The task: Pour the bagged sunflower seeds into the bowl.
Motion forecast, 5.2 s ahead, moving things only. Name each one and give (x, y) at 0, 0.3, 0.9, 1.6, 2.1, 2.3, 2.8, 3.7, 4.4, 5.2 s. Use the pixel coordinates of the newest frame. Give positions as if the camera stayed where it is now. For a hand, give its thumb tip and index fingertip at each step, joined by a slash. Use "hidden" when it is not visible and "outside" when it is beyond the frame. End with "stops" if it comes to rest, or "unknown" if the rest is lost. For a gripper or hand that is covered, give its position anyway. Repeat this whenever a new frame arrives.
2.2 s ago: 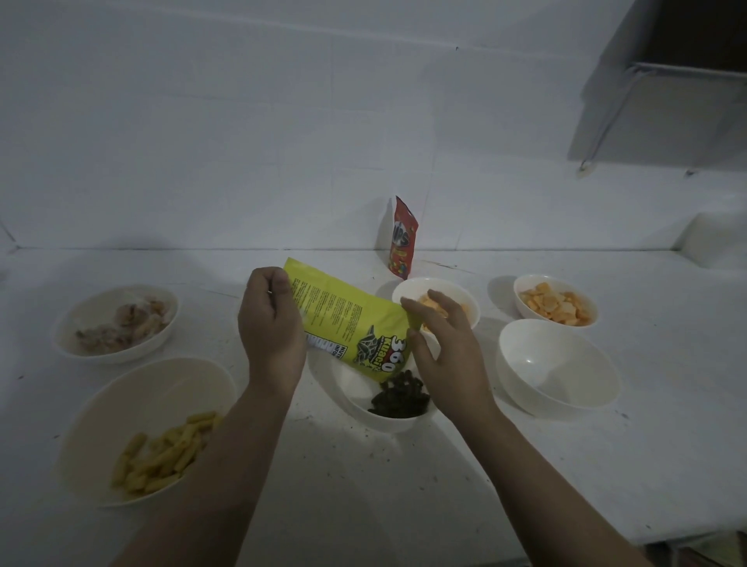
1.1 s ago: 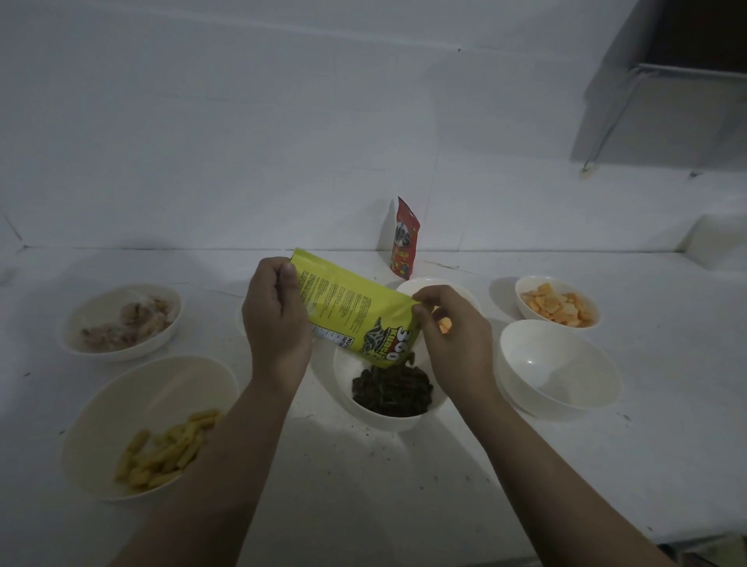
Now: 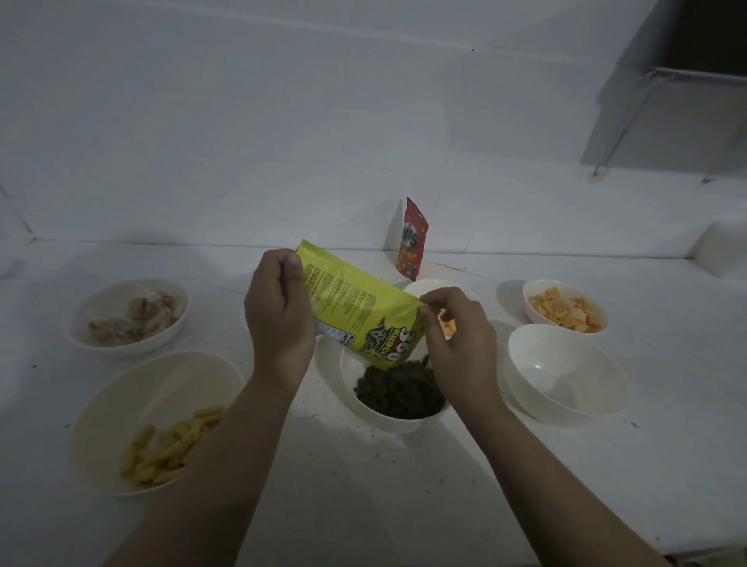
yellow-green sunflower seed bag: (360, 305) (360, 305) (370, 318) (401, 324) (420, 327) (414, 331) (423, 333) (417, 320) (405, 287) (442, 302)
left hand: (289, 257)/(302, 274) (291, 256)/(304, 272) (319, 260)/(329, 271) (381, 290)/(353, 252) (416, 300)/(407, 278) (412, 293)/(402, 288) (414, 308)/(413, 290) (409, 280)/(412, 274) (381, 247)/(386, 242) (419, 311)/(425, 291)
right hand: (427, 306)/(425, 300) (429, 309)/(425, 306) (402, 310)/(396, 303) (447, 318)/(437, 323) (480, 300)/(469, 294) (454, 307)/(452, 299) (462, 299)/(463, 298) (455, 292)/(456, 293) (451, 299)/(460, 267) (495, 266)/(476, 265)

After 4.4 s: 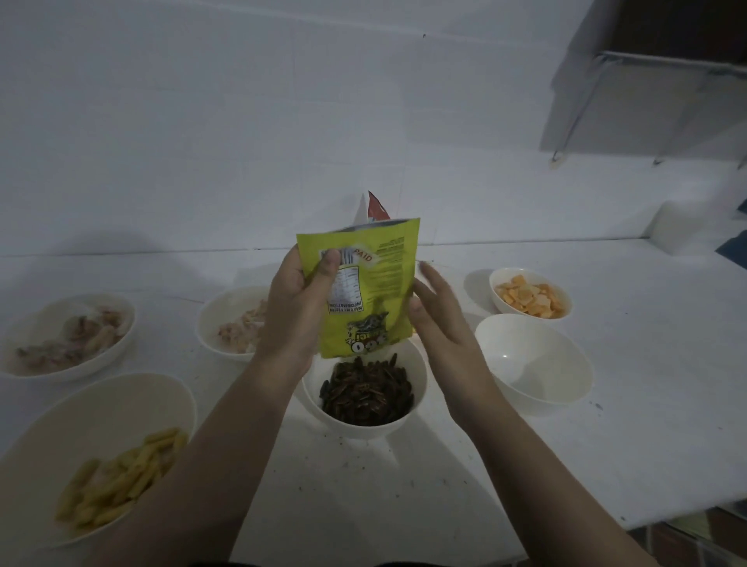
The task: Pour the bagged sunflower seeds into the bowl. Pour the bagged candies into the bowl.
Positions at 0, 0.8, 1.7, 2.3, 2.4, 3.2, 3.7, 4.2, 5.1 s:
yellow-green sunflower seed bag: (362, 289) (400, 303) (424, 261) outside outside outside outside outside hidden
left hand: (332, 248)/(337, 243) (375, 314)/(381, 293) (380, 307)/(384, 303) outside outside outside outside outside (614, 296)/(629, 325)
right hand: (409, 300)/(417, 265) (449, 263)/(432, 263) (452, 336)/(447, 323) outside outside outside outside outside (683, 298)/(673, 313)

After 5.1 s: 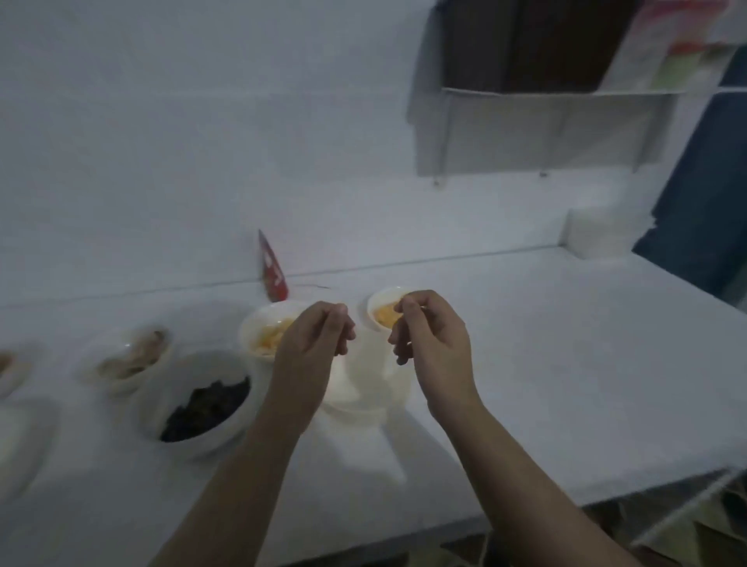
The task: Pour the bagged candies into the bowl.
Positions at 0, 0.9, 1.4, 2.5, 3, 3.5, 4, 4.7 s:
red Nips candy bag: (272, 269) (258, 269) (220, 237) (553, 400) (544, 391) (542, 389) (538, 388) (541, 377)
left hand: (338, 308)/(348, 333) (146, 258)/(152, 248) (183, 251)/(192, 246) (570, 351)/(570, 366) (549, 362)/(555, 378) (541, 363)/(545, 378) (548, 354)/(539, 373) (520, 339)/(517, 356)
right hand: (409, 304)/(398, 319) (257, 242)/(272, 242) (251, 226)/(257, 244) (568, 367)/(558, 376) (558, 358)/(544, 384) (556, 366)/(545, 387) (544, 367)/(534, 386) (559, 348)/(560, 371)

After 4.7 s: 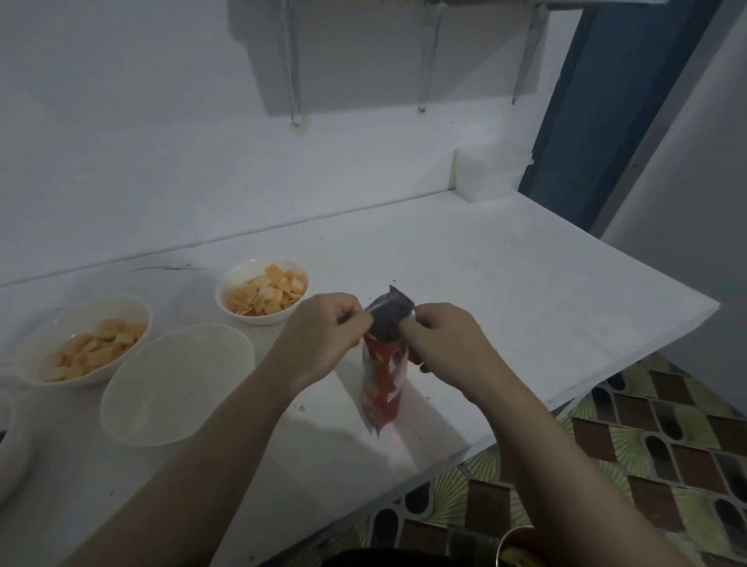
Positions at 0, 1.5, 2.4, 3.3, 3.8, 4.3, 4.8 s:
red Nips candy bag: (385, 360) (356, 290) (47, 324) (75, 336) (73, 325) (86, 347) (107, 340)
left hand: (364, 316)/(356, 340) (308, 279)/(340, 283) outside outside outside outside/(25, 296) (93, 305)/(59, 259)
right hand: (405, 321)/(411, 347) (412, 287)/(415, 324) (94, 248)/(82, 255) (154, 307)/(145, 313) (164, 302)/(158, 306) (109, 311)/(103, 301) (149, 309)/(130, 322)

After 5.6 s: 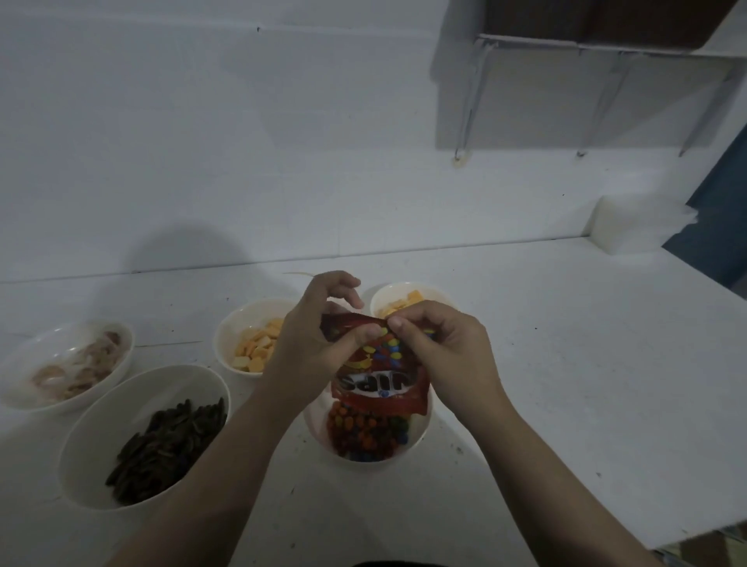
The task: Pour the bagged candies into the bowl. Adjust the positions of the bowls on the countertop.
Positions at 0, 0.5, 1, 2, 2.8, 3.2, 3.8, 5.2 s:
red Nips candy bag: (376, 365) (376, 343) (389, 314) (372, 330) (545, 346) outside outside hidden
left hand: (377, 328)/(360, 288) (371, 297)/(345, 270) (364, 331)/(366, 309) (349, 303)/(354, 295) (501, 333)/(506, 317) outside outside (735, 504)/outside
right hand: (394, 319)/(386, 324) (405, 300)/(399, 297) (433, 280)/(427, 283) (394, 317)/(389, 316) (608, 417)/(597, 405) outside outside outside

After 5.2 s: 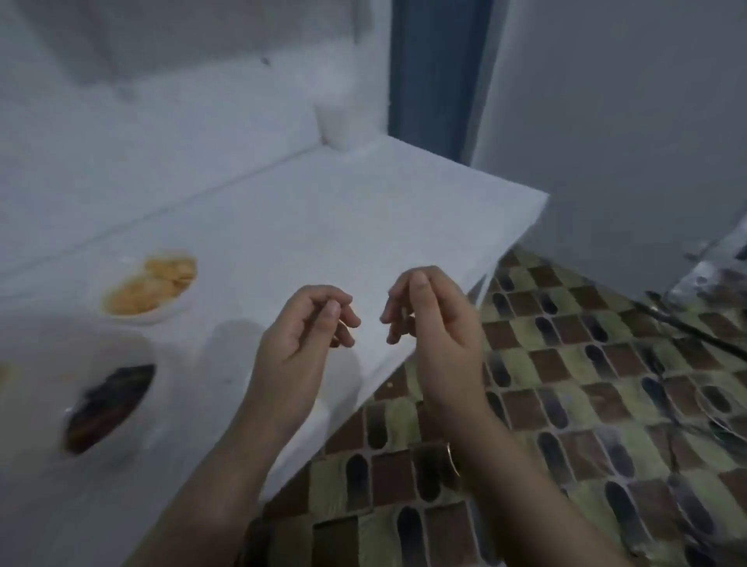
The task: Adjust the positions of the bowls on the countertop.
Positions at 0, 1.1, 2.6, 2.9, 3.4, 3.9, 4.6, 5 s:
small white bowl of orange crackers: (146, 284) (146, 284) (146, 284) (146, 284) (146, 284) (135, 276) (116, 230) (63, 243)
left hand: (334, 303)/(352, 303) outside outside outside outside outside outside outside
right hand: (416, 281)/(391, 302) outside outside outside (69, 301)/(69, 305) (126, 302)/(120, 305) (127, 261)/(125, 258) outside

